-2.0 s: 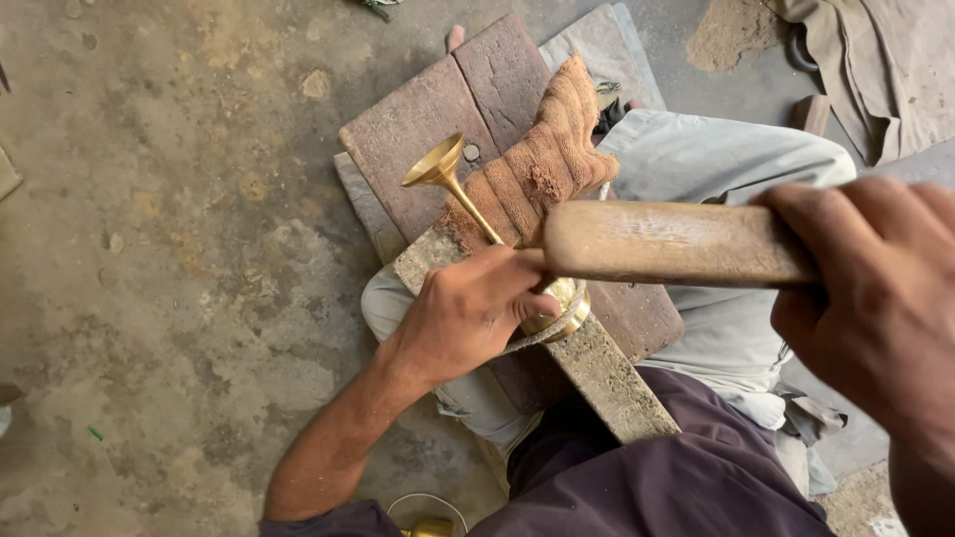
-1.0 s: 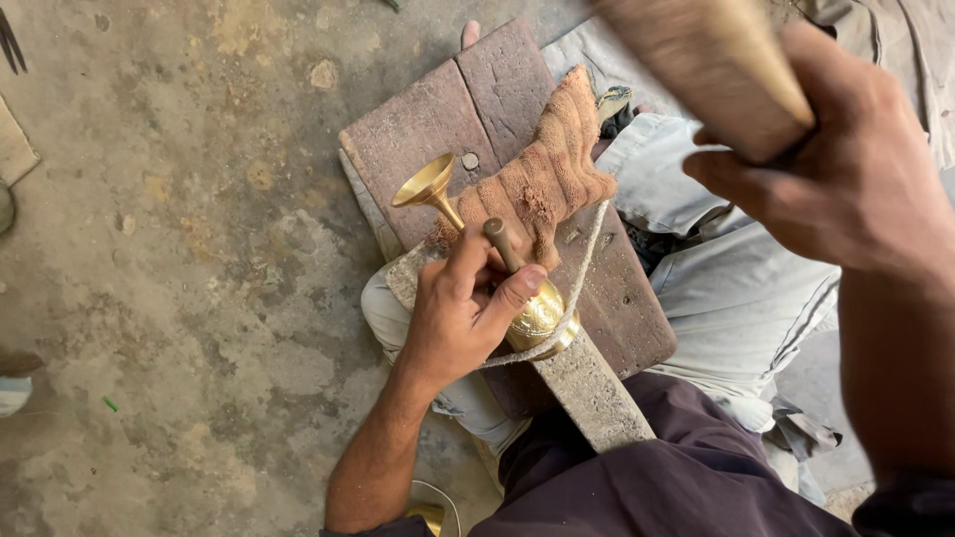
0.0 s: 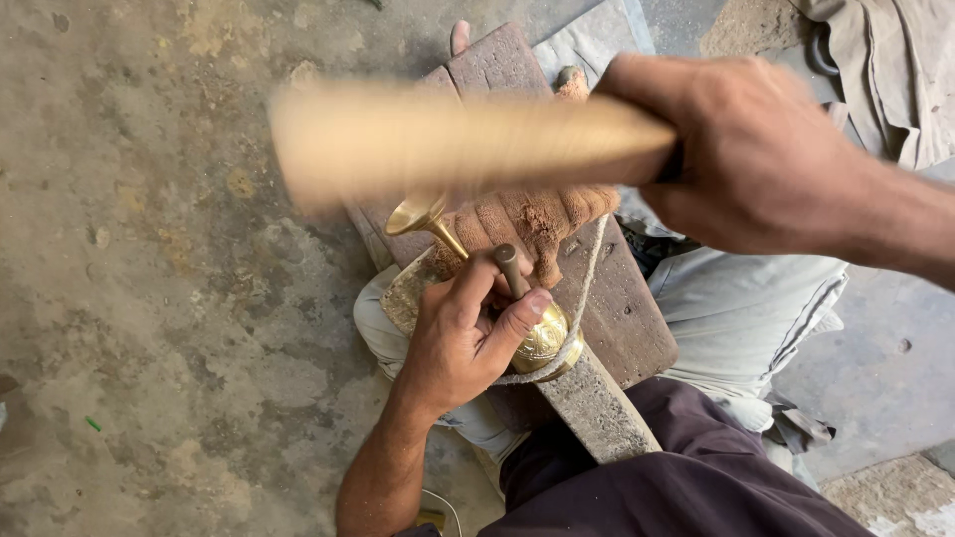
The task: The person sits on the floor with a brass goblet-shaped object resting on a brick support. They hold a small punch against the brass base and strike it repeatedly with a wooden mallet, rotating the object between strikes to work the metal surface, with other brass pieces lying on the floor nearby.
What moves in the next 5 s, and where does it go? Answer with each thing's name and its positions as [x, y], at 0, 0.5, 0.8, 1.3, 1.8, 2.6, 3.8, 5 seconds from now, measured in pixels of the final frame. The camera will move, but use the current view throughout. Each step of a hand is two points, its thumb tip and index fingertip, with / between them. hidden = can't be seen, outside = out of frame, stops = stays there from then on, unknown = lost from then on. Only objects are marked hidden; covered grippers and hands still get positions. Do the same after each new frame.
wooden mallet stick: [515, 142] [523, 107] [574, 92] [538, 239] [535, 219] [540, 139] [532, 268] [597, 259]
small metal punch: [512, 273] [515, 283] [517, 293] [526, 305] [523, 300] [528, 302] [531, 322] hidden
left hand: [540, 297]/[525, 279] [546, 303]/[530, 282] [547, 311]/[536, 285] [550, 314]/[539, 290] [551, 320]/[543, 284] [557, 322]/[544, 298] [560, 339]/[551, 319] [553, 348]/[553, 319]
right hand: [653, 164]/[621, 125] [664, 190]/[642, 148] [625, 243]/[620, 198] [693, 226]/[637, 191] [691, 202]/[656, 172] [665, 243]/[640, 175] [700, 249]/[641, 208] [714, 226]/[675, 184]

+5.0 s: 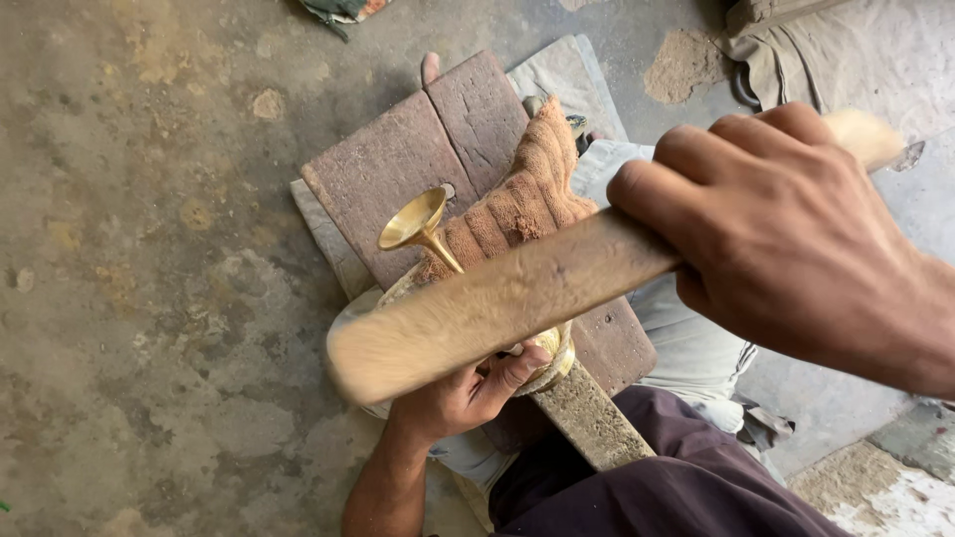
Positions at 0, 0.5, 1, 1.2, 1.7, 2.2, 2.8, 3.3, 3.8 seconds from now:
wooden mallet stick: [575, 273] [582, 284] [574, 287] [588, 283] [579, 293] [560, 288] [579, 187] [753, 180] [721, 164]
small metal punch: hidden hidden hidden hidden hidden hidden [504, 344] [383, 390] [429, 359]
left hand: [538, 364]/[535, 335] [532, 367]/[529, 335] [534, 374]/[530, 343] [532, 373]/[525, 333] [535, 374]/[530, 339] [539, 368]/[532, 337] [527, 366]/[526, 332] [401, 384]/[386, 372] [447, 364]/[436, 342]
right hand: [679, 235]/[642, 199] [680, 247]/[642, 212] [678, 258]/[650, 218] [681, 259]/[648, 215] [689, 259]/[655, 211] [662, 250]/[640, 208] [672, 267]/[670, 228] [721, 257]/[743, 245] [690, 225]/[706, 207]

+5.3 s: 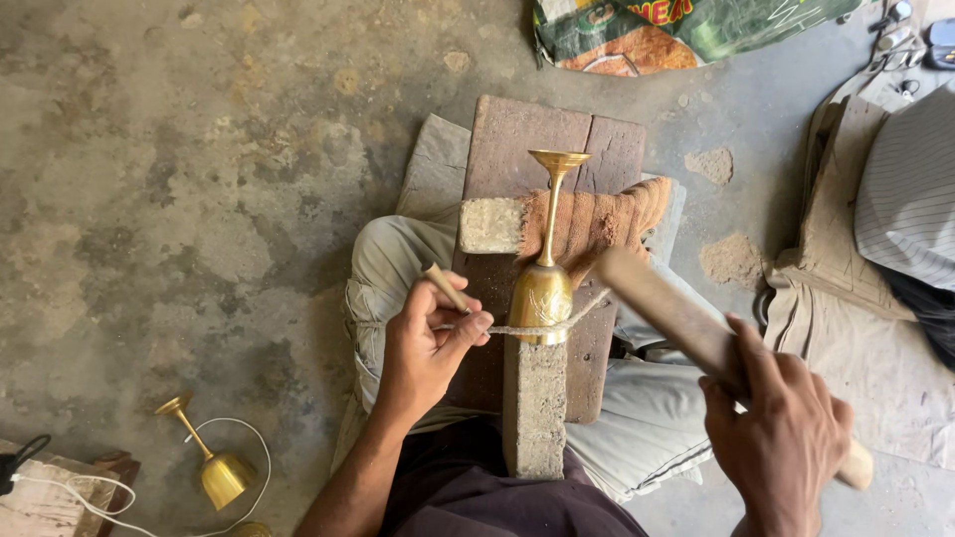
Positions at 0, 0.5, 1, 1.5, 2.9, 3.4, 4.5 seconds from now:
wooden mallet stick: [709, 343] [828, 305] [715, 215] [652, 237] [816, 177] [697, 171] [707, 135]
small metal punch: [454, 295] [536, 273] [570, 283] [534, 305] [572, 272] [549, 282] [540, 280]
left hand: [484, 317]/[466, 287] [557, 304]/[550, 268] [576, 315]/[567, 278] [560, 321]/[542, 308] [580, 310]/[571, 265] [568, 308]/[549, 293] [562, 306]/[542, 296]
right hand: [706, 381]/[735, 321] [781, 378]/[844, 332] [773, 267]/[773, 193] [746, 245]/[719, 181] [804, 276]/[810, 217] [790, 231]/[751, 151] [791, 213]/[756, 114]

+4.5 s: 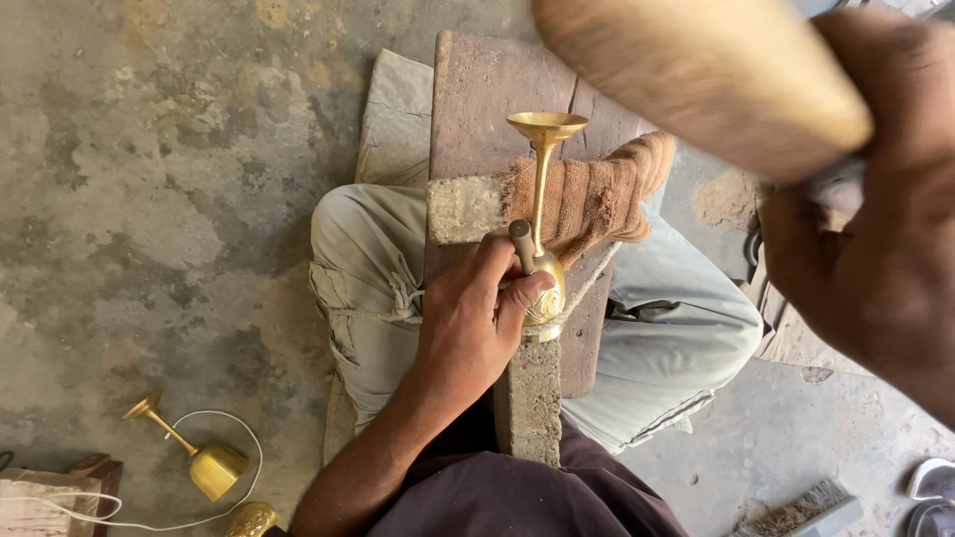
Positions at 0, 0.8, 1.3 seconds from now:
wooden mallet stick: [724, 78] [685, 179] [789, 207]
small metal punch: [525, 251] [528, 254] [597, 235]
left hand: [551, 279]/[528, 268] [552, 284]/[530, 265] [581, 282]/[580, 237]
right hand: [815, 172]/[790, 52] [786, 173]/[772, 124] [805, 287]/[840, 216]

